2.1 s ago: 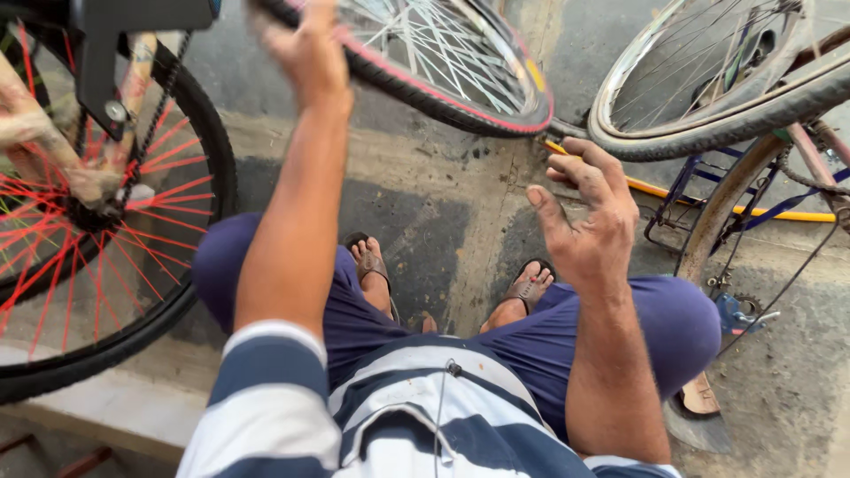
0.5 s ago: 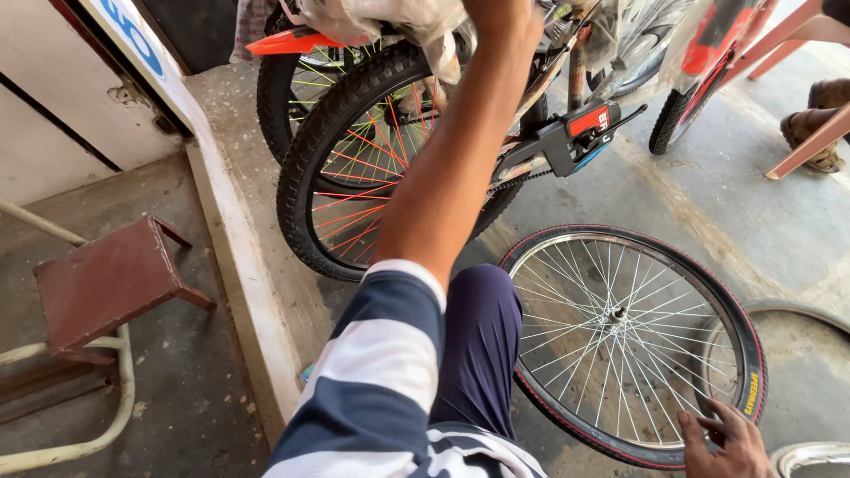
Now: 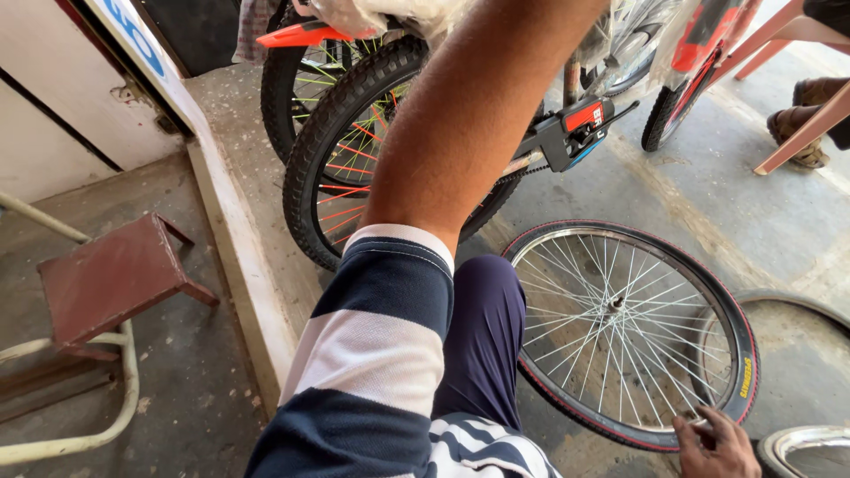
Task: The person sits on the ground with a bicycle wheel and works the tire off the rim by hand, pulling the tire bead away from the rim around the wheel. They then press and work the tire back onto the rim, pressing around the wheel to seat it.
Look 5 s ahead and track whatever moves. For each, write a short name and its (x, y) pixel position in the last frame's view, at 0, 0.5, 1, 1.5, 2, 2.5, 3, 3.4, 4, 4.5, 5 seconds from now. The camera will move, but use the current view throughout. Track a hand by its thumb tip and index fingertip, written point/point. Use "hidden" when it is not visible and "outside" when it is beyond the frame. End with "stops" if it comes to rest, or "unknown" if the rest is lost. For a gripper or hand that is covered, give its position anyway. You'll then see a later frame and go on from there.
black rubber inner tube: hidden (763, 267) (623, 324) (604, 302) (602, 300) (599, 300) (634, 245) (647, 231) (648, 225) (647, 230) (644, 232)
small metal valve fitting: hidden hidden (653, 341) (612, 316) (615, 312) (621, 318) (600, 309) (603, 306) stops
right hand: (678, 416)/(701, 410) (711, 444)/(735, 443) (655, 381)/(649, 367) (623, 317)/(614, 320) (619, 316)/(620, 306) (614, 323)/(631, 306) (606, 311)/(597, 314) (605, 315)/(607, 309) (609, 305)/(605, 305) stops

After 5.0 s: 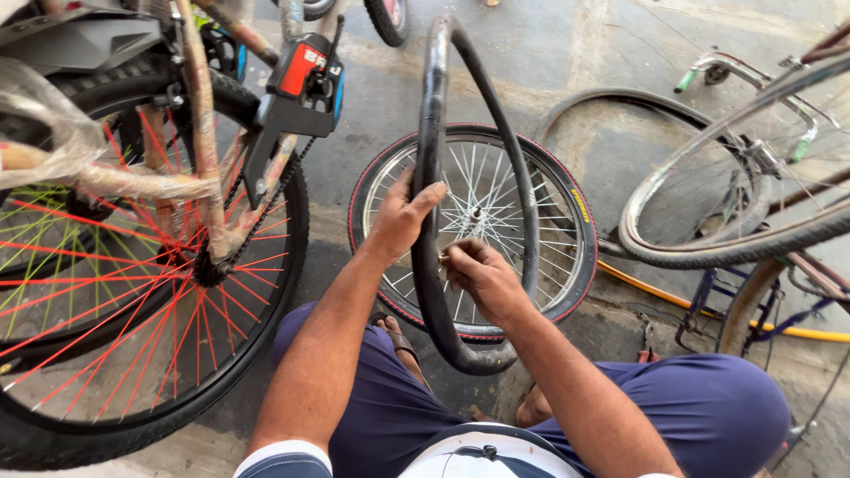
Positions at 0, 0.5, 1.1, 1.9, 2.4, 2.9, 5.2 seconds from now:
black rubber inner tube: (429, 173) (426, 167) (384, 234) (443, 290) (451, 325) (448, 327) (484, 323)
small metal valve fitting: (445, 258) (446, 259) (529, 293) (601, 321) hidden hidden hidden
left hand: (440, 187)/(438, 177) (440, 189)/(438, 185) (387, 189)/(394, 173) (439, 241)/(432, 237) (424, 258)/(422, 252) (427, 254)/(421, 248) (427, 293)/(413, 299)
right hand: (455, 254)/(450, 255) (460, 256)/(452, 254) (538, 256)/(535, 266) (599, 320)/(605, 316) (584, 334)/(577, 328) (605, 293)/(613, 303) unknown

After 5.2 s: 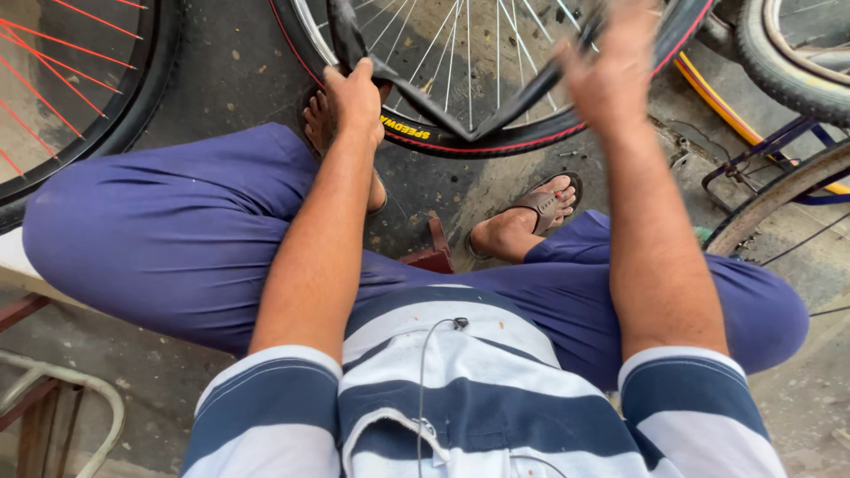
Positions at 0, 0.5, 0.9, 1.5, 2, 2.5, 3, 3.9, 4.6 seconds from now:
bicycle wheel with red-striped black tire: (485, 53) (485, 53) (485, 53) (485, 53) (485, 53) (485, 53) (485, 53) (485, 53) outside
black rubber inner tube: (445, 119) (442, 88) (451, 110) (446, 110) (457, 109) (417, 65) (474, 93) (504, 105) (572, 89)
left hand: (364, 57)/(346, 62) (290, 77)/(279, 73) (279, 83)/(277, 69) (287, 92)/(276, 85) (295, 62)/(273, 68) (294, 62)/(281, 94) (371, 61)/(345, 84) (391, 122)/(387, 120) (375, 137)/(399, 108)

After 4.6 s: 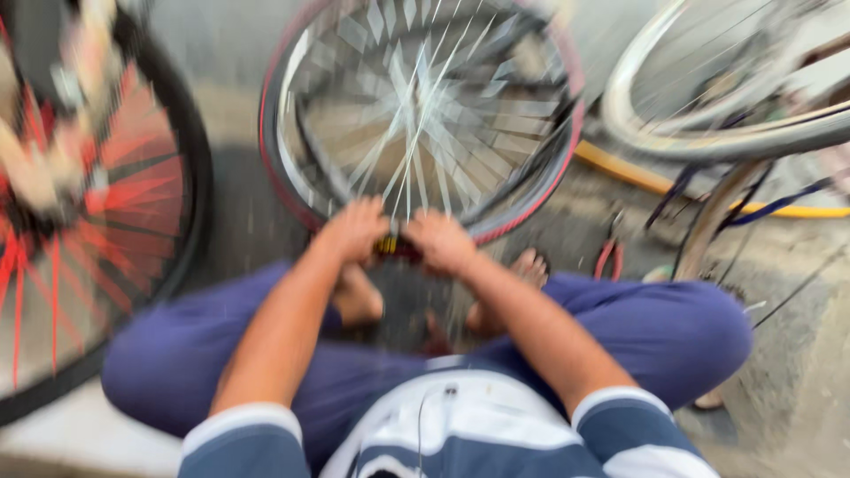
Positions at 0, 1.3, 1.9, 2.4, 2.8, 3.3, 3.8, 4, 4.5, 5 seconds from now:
bicycle wheel with red-striped black tire: (420, 106) (422, 127) (425, 196) (429, 199) (426, 199) (426, 201) (425, 198) (424, 199) (432, 198) (441, 199)
black rubber inner tube: (511, 179) (356, 200) (375, 229) (375, 232) (373, 230) (373, 229) (369, 226) (367, 227) (375, 230) (377, 231)
left hand: (369, 253)/(384, 226) (441, 257)/(446, 239) (440, 262)/(443, 261) (451, 256)/(454, 252) (452, 273)/(449, 252) (448, 269)/(450, 252) (448, 265)/(451, 256) (442, 254)/(445, 250) (447, 256)/(446, 255) (439, 256)/(443, 253)
right hand: (427, 260)/(407, 230) (455, 256)/(454, 237) (464, 264)/(458, 237) (498, 243)/(500, 234) (462, 244)/(463, 237) (464, 253)/(449, 242) (457, 272)/(448, 252) (456, 271)/(451, 253) (457, 257)/(463, 251) (454, 259)/(459, 251)

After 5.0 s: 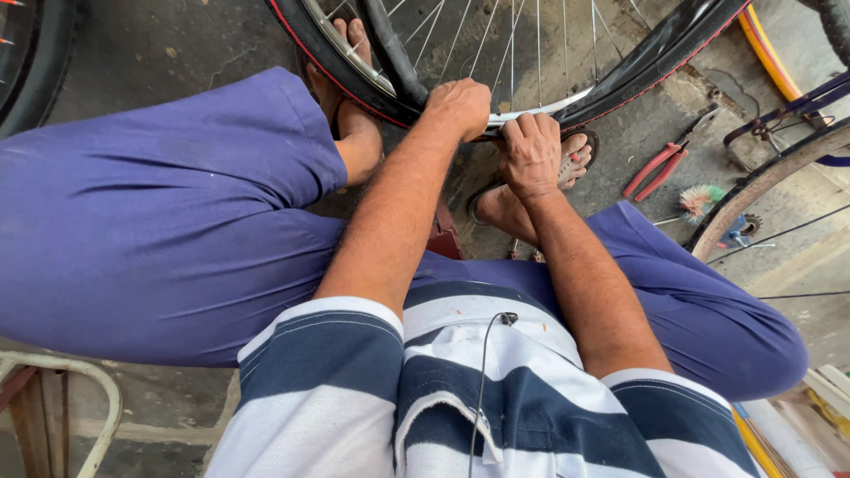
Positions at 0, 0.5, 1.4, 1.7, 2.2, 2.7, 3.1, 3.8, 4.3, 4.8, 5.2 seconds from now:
bicycle wheel with red-striped black tire: (511, 46) (504, 46) (504, 48) (502, 50) (502, 54) (492, 49) stops
left hand: (470, 117)/(475, 111) (489, 147)/(475, 117) (483, 137)/(477, 125) (485, 142)/(473, 123) (482, 137)/(475, 123) (473, 129)/(472, 113) (478, 115)/(473, 113) (477, 124)/(474, 118) (475, 128)/(473, 118) (481, 116)/(476, 114) (479, 119)/(476, 115)
right hand: (495, 136)/(505, 129) (502, 137)/(504, 105) (504, 144)/(509, 109) (500, 151)/(514, 127) (498, 141)/(511, 131) (498, 130)/(502, 107) (502, 118)/(500, 103) (499, 129)/(508, 106) (498, 122)/(501, 108) (498, 123)/(502, 103) (499, 114)/(502, 97)

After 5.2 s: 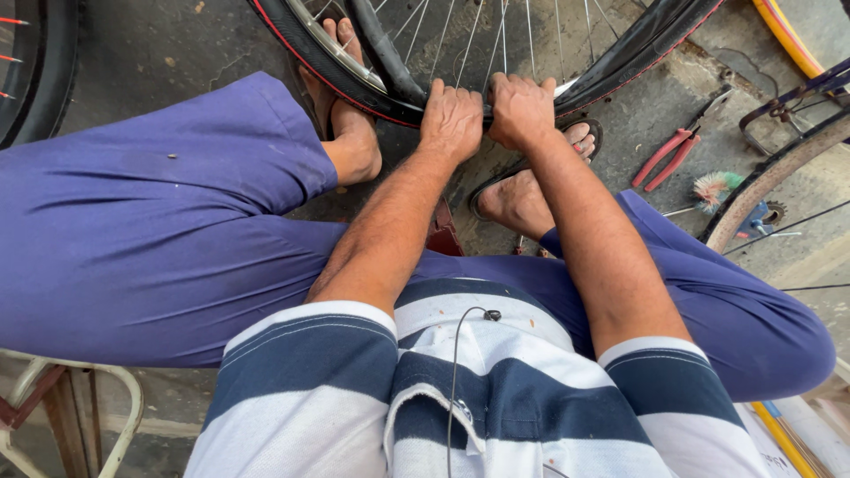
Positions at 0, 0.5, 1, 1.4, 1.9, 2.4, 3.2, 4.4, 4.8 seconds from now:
bicycle wheel with red-striped black tire: (485, 40) outside outside outside (479, 34) (484, 36) (430, 29) (479, 2) outside
black rubber inner tube: (385, 57) outside outside outside (379, 49) (384, 51) (345, 35) (346, 17) outside
left hand: (472, 111)/(470, 107) (478, 128)/(463, 114) (481, 110)/(470, 100) (468, 116)/(460, 104) (475, 134)/(466, 112) (478, 116)/(469, 103) (456, 144)/(437, 109) (421, 93)/(426, 78) (448, 84)/(449, 64)
right hand: (490, 105)/(492, 88) (481, 124)/(485, 109) (478, 117)/(480, 88) (474, 133)/(483, 103) (494, 130)/(499, 114) (487, 120)/(497, 95) (706, 43)/(718, 62) (461, 88)/(450, 71) (441, 92)/(438, 73)

